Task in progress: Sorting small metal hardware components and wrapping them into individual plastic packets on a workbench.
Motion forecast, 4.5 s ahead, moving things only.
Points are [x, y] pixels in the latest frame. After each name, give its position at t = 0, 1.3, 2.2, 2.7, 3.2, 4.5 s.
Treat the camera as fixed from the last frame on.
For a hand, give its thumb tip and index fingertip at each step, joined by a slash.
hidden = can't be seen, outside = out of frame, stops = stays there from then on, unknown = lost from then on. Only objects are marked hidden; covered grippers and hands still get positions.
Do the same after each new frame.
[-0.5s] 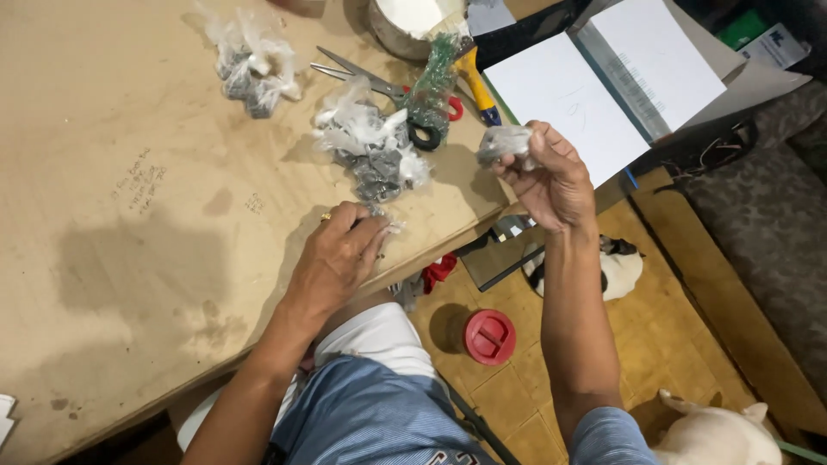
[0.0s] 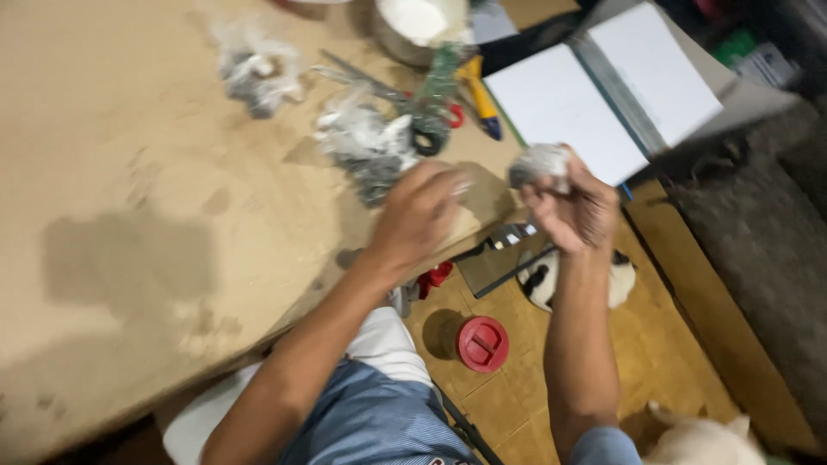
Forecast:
knotted whitish plastic packet of metal parts: [539, 168] [467, 229] [301, 259] [215, 269] [210, 267] [206, 311]
small clear packet of dark metal parts: [459, 189] [472, 174] stops
bunch of plastic hardware packets: [367, 145] [345, 116] [343, 142] stops
small dark metal piece: hidden hidden hidden hidden [423, 239] [329, 326]
left hand: [454, 199]/[470, 177] [395, 169]/[399, 160] [290, 267]/[295, 260] [211, 261]/[226, 266] [194, 265]/[175, 241] [334, 330]/[322, 316]
right hand: [566, 165]/[556, 147] [486, 219]/[484, 217] [341, 246]/[328, 224] [460, 230]/[445, 214] [434, 239]/[428, 231] [352, 304]/[360, 294]

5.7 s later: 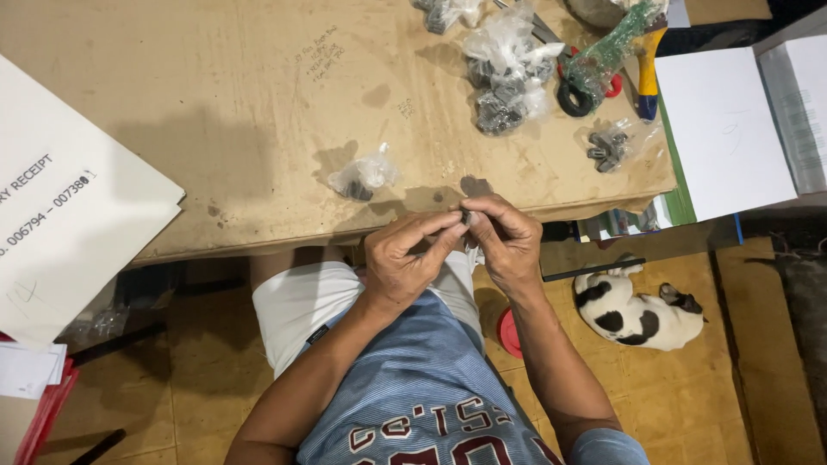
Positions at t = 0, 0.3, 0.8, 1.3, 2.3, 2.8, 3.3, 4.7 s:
knotted whitish plastic packet of metal parts: [362, 177] [362, 177] [362, 177] [362, 177] [371, 155] [387, 166] [399, 174] [421, 126]
small dark metal piece: [465, 216] [462, 215] [460, 216] [486, 217] [558, 167] [558, 167] [558, 167] hidden
left hand: [464, 225]/[462, 214] [463, 223]/[460, 213] [461, 224]/[455, 214] [458, 232]/[452, 226] [356, 171]/[365, 170] [381, 216]/[385, 175] [384, 208]/[384, 165] [405, 159]/[396, 133]
right hand: [468, 214]/[464, 204] [469, 214]/[463, 203] [466, 214]/[460, 202] [479, 217]/[483, 206] [388, 110]/[390, 117] [417, 112]/[412, 111] [420, 128]/[415, 122] [412, 132]/[416, 140]

